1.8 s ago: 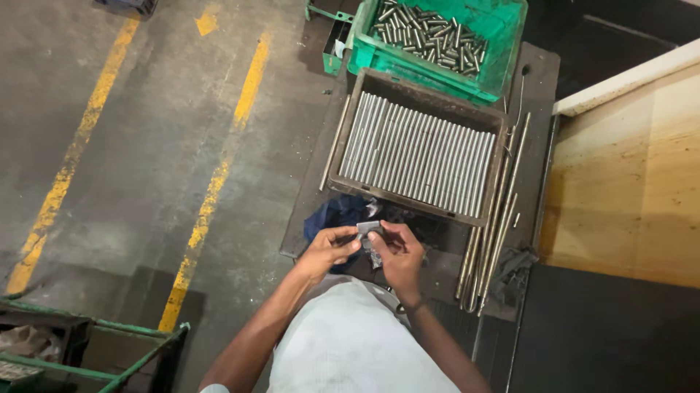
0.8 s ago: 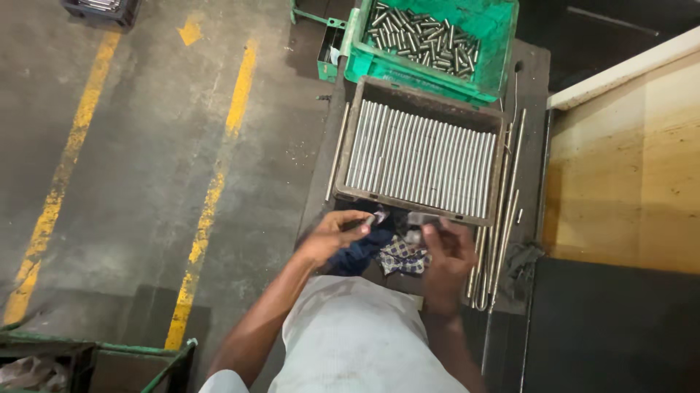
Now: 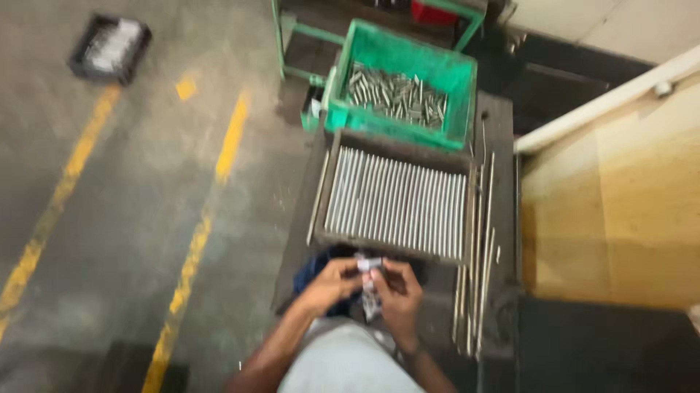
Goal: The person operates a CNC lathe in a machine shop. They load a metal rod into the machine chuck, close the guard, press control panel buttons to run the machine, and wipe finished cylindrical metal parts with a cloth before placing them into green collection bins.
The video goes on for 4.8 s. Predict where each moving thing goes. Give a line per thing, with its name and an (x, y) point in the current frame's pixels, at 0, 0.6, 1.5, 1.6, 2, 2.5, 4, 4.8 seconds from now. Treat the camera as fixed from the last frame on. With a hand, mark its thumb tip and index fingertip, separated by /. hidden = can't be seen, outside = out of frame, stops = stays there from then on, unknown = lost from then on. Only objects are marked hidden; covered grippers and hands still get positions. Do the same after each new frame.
small grey metal gauge block: (371, 264) (373, 290) hidden hidden hidden hidden hidden hidden
short hollow steel pin: (362, 269) (349, 265) (356, 260) (373, 236) (376, 190) (368, 191) hidden hidden
left hand: (368, 275)/(372, 269) (346, 267)/(353, 268) (346, 263)/(349, 278) (335, 262)/(343, 275) (314, 269)/(322, 278) (319, 274)/(325, 281) (324, 306)/(323, 289) (287, 384)/(289, 380)
right hand: (375, 274)/(381, 263) (367, 288)/(370, 279) (361, 263)/(363, 248) (372, 242)/(374, 228) (364, 194)/(369, 185) (358, 195)/(361, 187) (318, 326)/(319, 293) outside/(281, 377)

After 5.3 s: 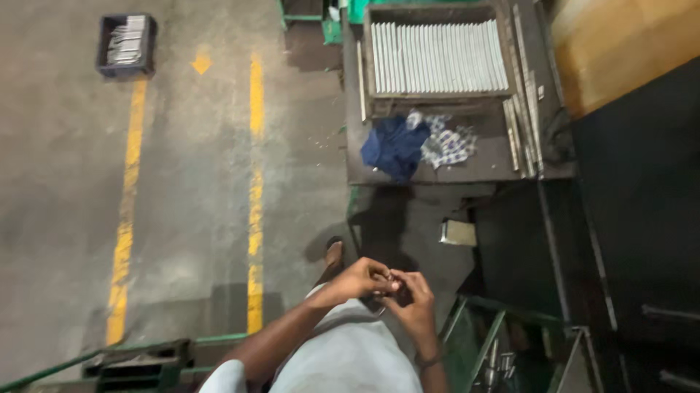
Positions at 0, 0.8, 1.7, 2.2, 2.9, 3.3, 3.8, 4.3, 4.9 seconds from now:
left hand: (392, 285)/(390, 286) (366, 264)/(367, 270) (381, 333)/(386, 340) (403, 322)/(399, 321) outside outside outside outside outside
right hand: (378, 296)/(391, 270) (355, 276)/(370, 251) (379, 330)/(401, 326) outside outside outside outside outside outside

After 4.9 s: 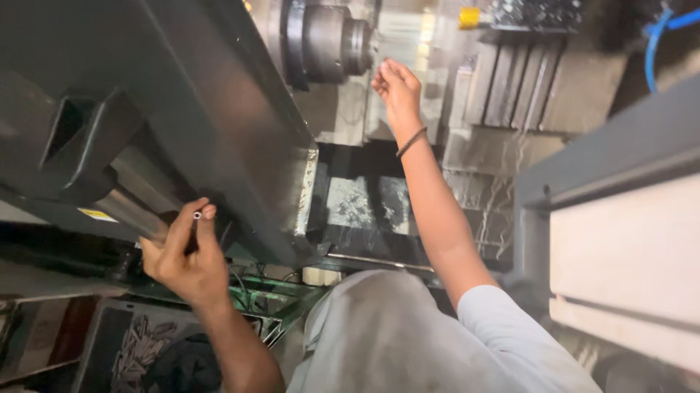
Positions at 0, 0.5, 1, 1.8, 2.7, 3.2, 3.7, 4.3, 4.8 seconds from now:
short hollow steel pin: (197, 215) (150, 217) (149, 220) (155, 232) (409, 277) (538, 282) outside outside outside
sliding lathe guard door with window and handle: (131, 131) (110, 154) (111, 165) (98, 159) (311, 211) (369, 253) hidden hidden hidden
short steel workpiece: (375, 48) (384, 56) (385, 60) (385, 50) hidden hidden hidden hidden hidden
left hand: (210, 207)/(197, 203) (165, 210)/(153, 205) (164, 208)/(152, 204) (173, 223)/(161, 213) (429, 280)/(431, 273) (548, 285)/(555, 280) unknown
right hand: (384, 59)/(382, 53) (387, 51)/(384, 48) (394, 63)/(393, 56) (395, 54)/(388, 44) (552, 346)/(558, 331) (586, 390)/(609, 379) outside outside outside

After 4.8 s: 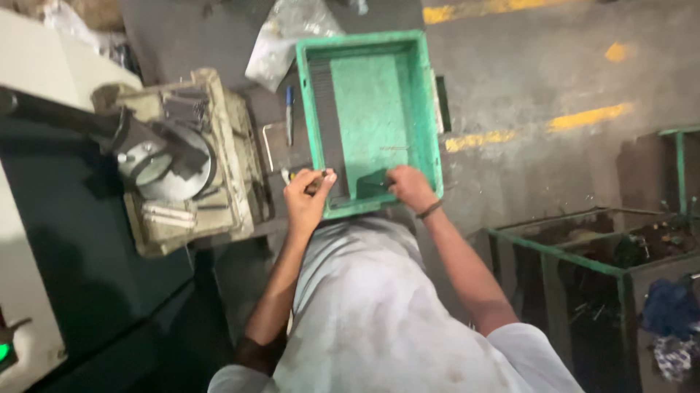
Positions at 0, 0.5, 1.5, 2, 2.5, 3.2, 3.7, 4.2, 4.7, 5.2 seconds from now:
short hollow steel pin: (326, 175) (358, 153) (365, 151) (342, 159) (348, 157) (317, 177) (196, 156) (183, 158) stops
thin steel plug gauge rod: (377, 183) (382, 164) (378, 166) (357, 171) (364, 167) (411, 188) stops
left hand: (332, 177)/(328, 171) (349, 148)/(357, 145) (368, 154)/(376, 152) (347, 162)/(355, 158) (350, 154)/(354, 157) (322, 177)/(315, 171) (313, 213)/(317, 226) (328, 284)/(319, 290) (324, 266)/(312, 270) (320, 266)/(311, 276)
right hand: (386, 187)/(389, 179) (392, 178)/(392, 177) (384, 175)/(381, 181) (367, 171)/(369, 188) (368, 175)/(372, 174) (325, 181)/(317, 168) (203, 163)/(200, 152) (189, 164)/(187, 154) (188, 164)/(184, 150) (188, 163)/(190, 153)

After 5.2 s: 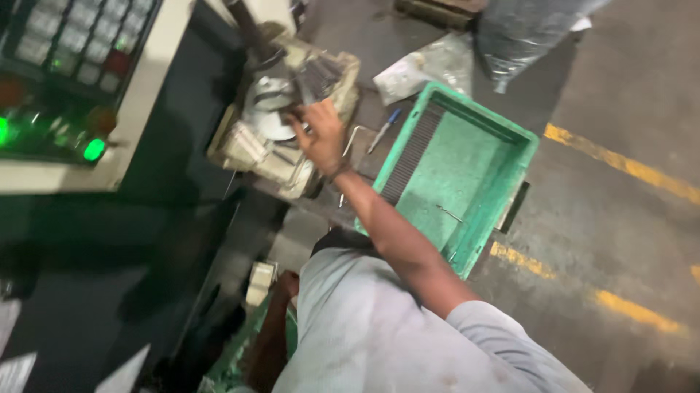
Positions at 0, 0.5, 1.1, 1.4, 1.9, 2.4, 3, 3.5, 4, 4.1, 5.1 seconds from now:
short hollow steel pin: (288, 114) (289, 113) (290, 114) (287, 115) (290, 118) (286, 116) (399, 195) (381, 224) stops
left hand: (319, 268)/(305, 271) (313, 268)/(304, 271) (308, 271)/(298, 274) (306, 276)/(293, 276) (307, 267)/(296, 267) (309, 261)/(298, 263) (315, 239)/(307, 249) (310, 240)/(303, 246) (311, 237)/(305, 245) (312, 239)/(307, 245) (319, 249)/(315, 254)
right hand: (288, 119)/(296, 113) (291, 116)/(295, 110) (292, 118)/(297, 112) (290, 121)/(295, 114) (291, 121)/(294, 115) (289, 121)/(294, 114) (399, 195)/(394, 184) (382, 227)/(375, 214) (376, 221)/(373, 212) (377, 222)/(374, 212) (374, 224)/(377, 217)

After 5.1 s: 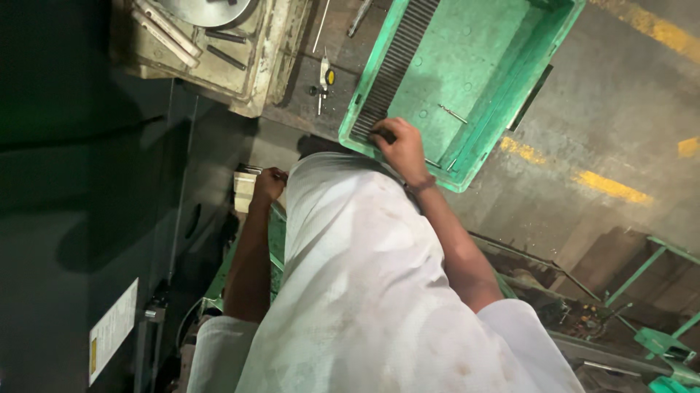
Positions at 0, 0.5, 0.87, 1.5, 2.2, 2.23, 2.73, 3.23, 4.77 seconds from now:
short hollow steel pin: (374, 134) (374, 131) (406, 115) (457, 75) outside outside outside outside hidden
left hand: (300, 160)/(296, 165) (295, 169)/(277, 168) (392, 53)/(377, 23) outside outside outside outside outside outside
right hand: (364, 130)/(366, 121) (361, 125)/(365, 117) (389, 105)/(392, 102) (452, 55)/(446, 49) outside outside outside outside (396, 55)/(398, 52)

